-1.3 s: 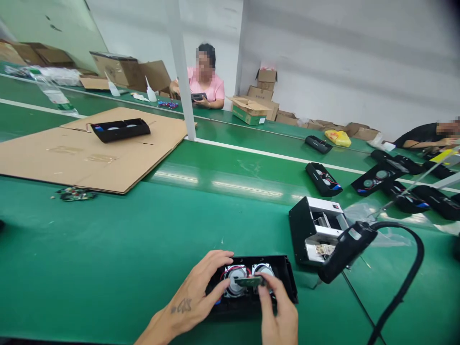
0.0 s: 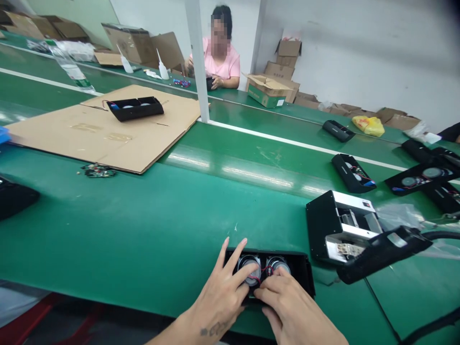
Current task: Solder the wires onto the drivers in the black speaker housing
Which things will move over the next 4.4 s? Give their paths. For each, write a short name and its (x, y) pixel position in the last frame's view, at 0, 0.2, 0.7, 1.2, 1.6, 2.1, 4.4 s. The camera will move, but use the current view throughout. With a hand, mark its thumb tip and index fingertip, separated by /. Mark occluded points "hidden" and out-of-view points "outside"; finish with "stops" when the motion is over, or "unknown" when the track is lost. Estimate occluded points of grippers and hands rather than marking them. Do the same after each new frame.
black speaker housing with two drivers: (266, 277) (267, 267) (263, 257) (265, 257) (269, 268) (262, 258) (267, 265)
black corded electric screwdriver: (381, 254) (381, 254) (381, 254) (381, 254) (381, 254) (406, 281) (437, 327)
left hand: (250, 297)/(248, 292) (247, 293)/(254, 280) (254, 276)/(247, 261) (257, 276)/(244, 257) (241, 272)/(244, 272) (238, 267)/(244, 272) (249, 283)/(248, 279)
right hand: (268, 303)/(255, 304) (269, 289)/(252, 285) (262, 270)/(256, 265) (257, 267)/(253, 261) (326, 263)/(333, 249) (390, 262)/(389, 262) (352, 275)/(371, 263)

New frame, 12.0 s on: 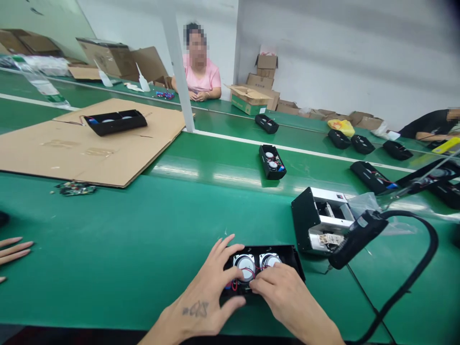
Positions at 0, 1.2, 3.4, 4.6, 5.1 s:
black speaker housing with two drivers: (260, 270) (256, 259) (256, 258) (258, 263) (259, 262)
black corded electric screwdriver: (357, 240) (357, 240) outside (314, 271) hidden
left hand: (239, 295)/(244, 281) (230, 273)/(245, 267) (246, 273)/(241, 270) (250, 282)/(257, 275) (251, 278)/(258, 273)
right hand: (254, 283)/(251, 291) (249, 287)/(247, 273) (395, 239)/(395, 240) (268, 261)/(276, 251) unknown

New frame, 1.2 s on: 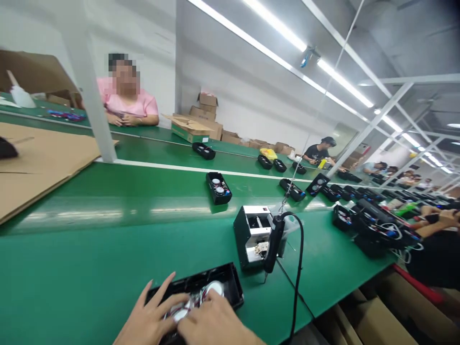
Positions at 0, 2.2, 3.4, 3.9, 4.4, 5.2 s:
black corded electric screwdriver: (274, 243) (317, 240) (224, 280) hidden hidden (290, 257)
left hand: (164, 340)/(185, 320) (185, 327)/(178, 326) (189, 337)/(197, 321) (190, 331)/(199, 318) (182, 335)/(185, 329) (209, 332)/(204, 323)
right hand: (186, 344)/(185, 326) (291, 233)/(293, 233) (194, 292)/(202, 277) unknown

